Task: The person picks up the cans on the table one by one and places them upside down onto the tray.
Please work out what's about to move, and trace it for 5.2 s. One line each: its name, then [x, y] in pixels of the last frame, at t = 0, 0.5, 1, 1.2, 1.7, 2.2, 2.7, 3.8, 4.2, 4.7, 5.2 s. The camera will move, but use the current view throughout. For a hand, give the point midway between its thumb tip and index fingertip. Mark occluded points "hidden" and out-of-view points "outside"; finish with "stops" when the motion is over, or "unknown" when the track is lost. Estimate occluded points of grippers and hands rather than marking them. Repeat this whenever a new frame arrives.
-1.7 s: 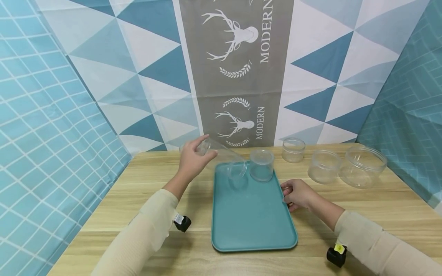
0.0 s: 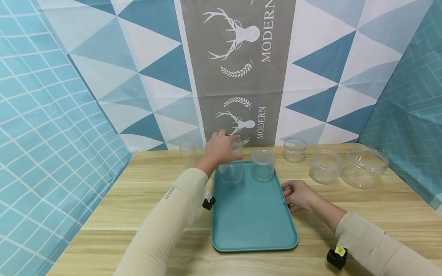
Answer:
left hand: [237, 146] [236, 145] [229, 143] [226, 145] [222, 156] [224, 175] [236, 184] [260, 189] [268, 188] [279, 188] [286, 187]
right hand: [280, 197] [281, 197] [281, 198] [281, 198] [282, 192] [285, 189] [286, 191] [305, 180] [312, 176] [314, 175] [319, 167]

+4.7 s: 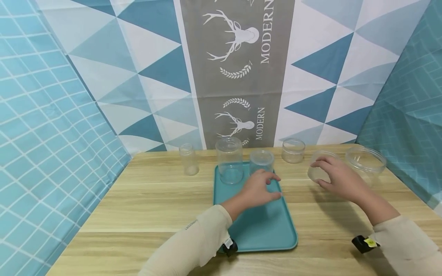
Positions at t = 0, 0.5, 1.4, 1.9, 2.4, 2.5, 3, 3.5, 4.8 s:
medium clear plastic can: [323, 166] [323, 166] [323, 167] [322, 167] [321, 168] [320, 167] [320, 169] [320, 168] [308, 168]
left hand: [278, 189] [286, 187] [294, 183] [297, 180] [297, 178] [297, 177] [295, 171] [293, 168] [291, 163]
right hand: [313, 175] [318, 167] [317, 161] [316, 162] [314, 163] [313, 164] [315, 164] [318, 163] [312, 167]

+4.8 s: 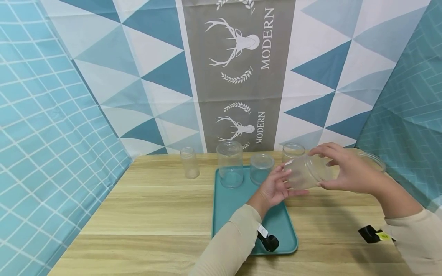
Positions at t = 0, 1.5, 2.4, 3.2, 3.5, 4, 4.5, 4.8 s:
medium clear plastic can: [307, 172] [298, 170] [290, 172] [278, 174] [274, 175] [262, 175] [250, 179] [246, 182]
left hand: [291, 167] [279, 164] [273, 165] [262, 167] [259, 168] [247, 168] [235, 171] [232, 172]
right hand: [312, 171] [322, 156] [302, 177] [283, 192] [281, 195] stops

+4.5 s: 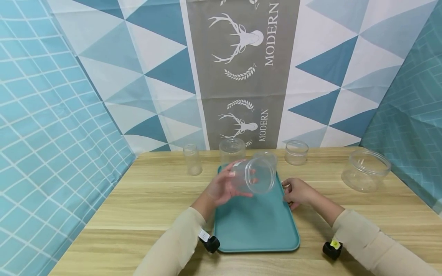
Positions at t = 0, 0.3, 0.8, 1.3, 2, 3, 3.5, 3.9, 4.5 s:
medium clear plastic can: [252, 176] [249, 179] [244, 184] [241, 187] [240, 192] [235, 192] stops
left hand: [238, 168] [235, 170] [230, 173] [231, 178] [236, 185] [238, 189] [239, 189] [242, 189] [254, 191]

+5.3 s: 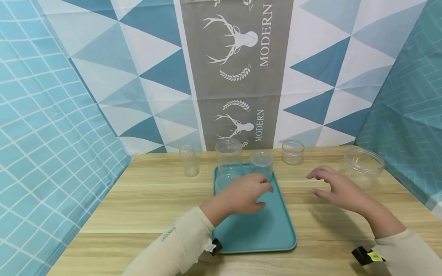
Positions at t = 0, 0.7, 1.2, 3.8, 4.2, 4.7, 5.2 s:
large wide clear plastic can: [361, 168] [361, 168] [361, 168] [360, 169] [359, 169] [357, 173] [351, 177]
left hand: [266, 200] [284, 206] [294, 207] [318, 201] [317, 195] [318, 193] [315, 188]
right hand: [308, 187] [331, 180] [341, 176] [352, 162] [351, 163] [348, 169] [342, 171]

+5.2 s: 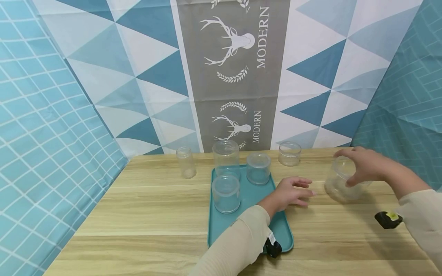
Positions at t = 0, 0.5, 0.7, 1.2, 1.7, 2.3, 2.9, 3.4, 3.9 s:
large wide clear plastic can: [347, 179] [337, 179] [333, 178] [331, 173] [321, 177] [316, 178] [309, 178] [303, 180] [298, 182]
left hand: [312, 190] [310, 182] [307, 179] [303, 172] [299, 168] [297, 171] [290, 170] [284, 172] [279, 172]
right hand: [339, 172] [334, 172] [334, 170] [334, 171] [322, 175] [317, 176] [328, 155] [336, 148] [319, 162]

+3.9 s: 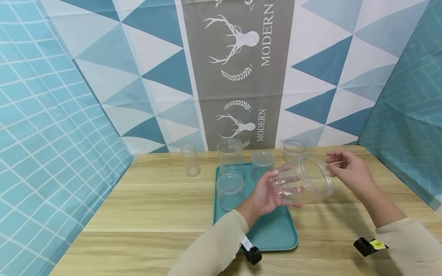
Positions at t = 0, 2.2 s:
large wide clear plastic can: [303, 180] [281, 190]
left hand: [284, 170] [270, 171]
right hand: [325, 161] [282, 196]

